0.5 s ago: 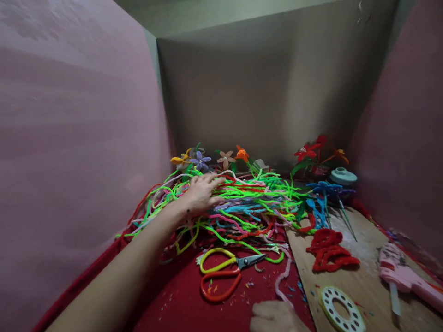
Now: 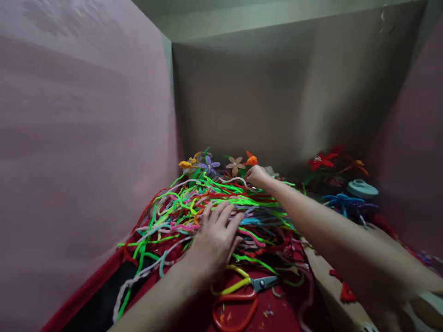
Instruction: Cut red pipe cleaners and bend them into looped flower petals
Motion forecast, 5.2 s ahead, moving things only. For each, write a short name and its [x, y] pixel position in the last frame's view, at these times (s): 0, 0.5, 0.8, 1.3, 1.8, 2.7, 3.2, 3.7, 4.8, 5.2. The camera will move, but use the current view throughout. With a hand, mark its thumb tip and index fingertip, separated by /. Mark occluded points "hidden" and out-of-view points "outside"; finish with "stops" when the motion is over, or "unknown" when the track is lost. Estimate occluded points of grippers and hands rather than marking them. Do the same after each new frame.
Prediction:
long red pipe cleaner: hidden [234, 179] [240, 163] [301, 156] [310, 259] [330, 283] [323, 271] [354, 238] [313, 249] [286, 249]
left hand: [239, 232]/[243, 213] [236, 237]/[243, 220] [237, 234]/[250, 213] [261, 221]/[260, 210] [308, 265]/[308, 247] [338, 265]/[328, 253] [337, 259]/[325, 260] [390, 257]/[370, 256] [314, 232]/[307, 237] [290, 234]/[282, 237]
right hand: [243, 172]/[243, 171] [239, 184]/[241, 186] [247, 168]/[246, 172] [354, 129]/[355, 128] [350, 236]/[346, 237] [328, 260]/[324, 273] [322, 270]/[310, 275] outside [319, 252]/[315, 266] [296, 258]/[297, 269]

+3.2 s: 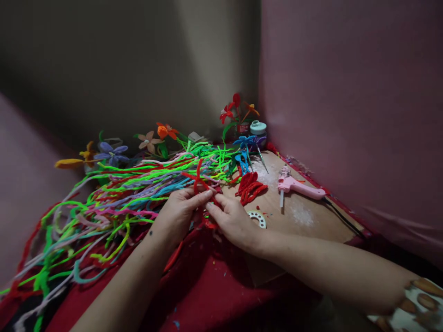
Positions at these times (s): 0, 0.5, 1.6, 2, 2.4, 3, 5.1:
long red pipe cleaner: [209, 203] [236, 169] [186, 193] [170, 203] [180, 197] [188, 195] [196, 179]
scissors with red and yellow handles: [176, 251] [176, 251] [176, 251] [176, 251] [176, 251] [176, 251] [162, 238]
left hand: [212, 190]/[212, 194] [252, 172]/[247, 177] [180, 180]/[180, 186] [167, 190]/[169, 195] [184, 205]/[183, 210] [187, 202]/[183, 205] [152, 238]/[166, 224]
right hand: [208, 203]/[204, 210] [185, 289]/[203, 281] [196, 192]/[190, 204] [178, 205]/[182, 213] [185, 207]/[188, 209] [191, 213]/[190, 211] [202, 193]/[211, 196]

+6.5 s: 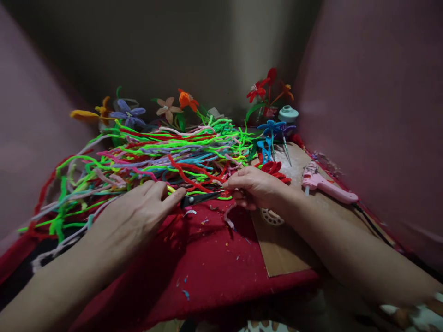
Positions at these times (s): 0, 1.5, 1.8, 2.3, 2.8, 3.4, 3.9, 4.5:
long red pipe cleaner: [201, 181] [201, 187] [201, 187] [209, 170] [208, 172] [208, 173] [215, 165] [229, 190]
scissors with red and yellow handles: [183, 198] [189, 202] [189, 202] [186, 202] [186, 195] [188, 196] [189, 194] [199, 177]
left hand: [158, 205]/[181, 195] [167, 208]/[188, 200] [169, 208]/[187, 201] [175, 208]/[190, 197] [168, 207]/[190, 187] [170, 207]/[191, 188] [176, 204]/[193, 189] [223, 177]/[215, 163]
right hand: [223, 186]/[236, 190] [221, 189]/[231, 194] [221, 188]/[230, 194] [227, 175]/[230, 181] [226, 177]/[230, 182] [225, 178]/[230, 183] [229, 171]/[231, 177] [224, 177]/[227, 174]

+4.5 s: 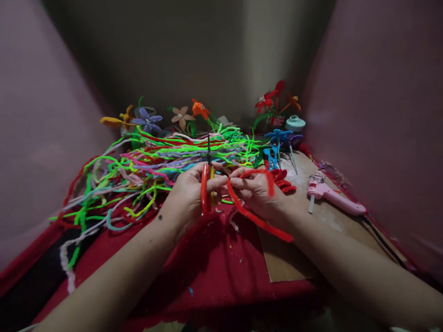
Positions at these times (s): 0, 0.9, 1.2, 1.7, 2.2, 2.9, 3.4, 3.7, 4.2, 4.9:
long red pipe cleaner: [235, 194] [236, 215] [233, 219] [238, 191] [237, 183] [216, 171] [211, 171] [207, 168] stops
scissors with red and yellow handles: [208, 180] [212, 184] [212, 185] [210, 184] [207, 197] [208, 208] stops
left hand: [230, 181]/[223, 168] [232, 194]/[226, 182] [227, 193]/[222, 191] [227, 196]/[215, 195] [211, 204]/[214, 202] [220, 176]/[220, 172] [220, 178]/[221, 179] [220, 177]/[221, 178] [220, 177]/[220, 179] [220, 181]/[218, 186]
right hand: [231, 181]/[234, 179] [230, 188]/[236, 183] [230, 190]/[238, 186] [230, 187]/[237, 184] [237, 170]/[239, 174] [222, 188]/[228, 193] [225, 185]/[225, 187] [225, 193]/[224, 188] [223, 195]/[230, 191] [220, 195]/[220, 198]

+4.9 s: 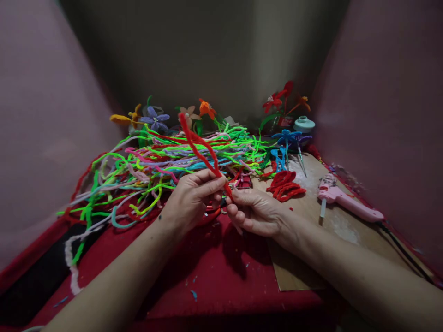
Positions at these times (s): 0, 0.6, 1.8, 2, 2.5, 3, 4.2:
long red pipe cleaner: [214, 169] [216, 168] [212, 176] [214, 176] [221, 178] [224, 178] [226, 185]
left hand: [228, 180]/[226, 185] [229, 184]/[222, 189] [222, 177]/[214, 186] [223, 181]/[216, 187] [231, 187]/[223, 189] [229, 189]/[230, 191] [220, 203]/[219, 207]
right hand: [227, 195]/[227, 198] [226, 196]/[228, 201] [223, 202]/[228, 204] [225, 199]/[223, 202] [226, 197]/[227, 200] [230, 194]/[232, 198] [228, 205]/[233, 210]

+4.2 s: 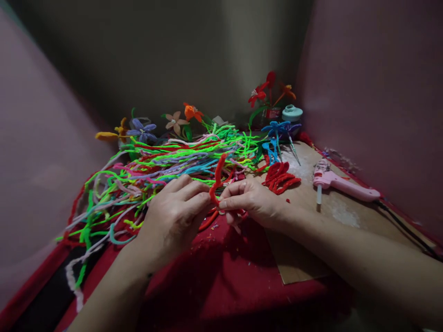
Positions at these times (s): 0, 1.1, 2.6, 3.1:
long red pipe cleaner: [216, 187] [213, 187] [215, 188] [216, 201]
left hand: [212, 206]/[211, 210] [211, 193]/[210, 189] [211, 197]/[211, 205] [208, 193]/[204, 203]
right hand: [219, 207]/[225, 211] [224, 193]/[223, 202] [222, 194]/[211, 191] [216, 209]/[213, 210]

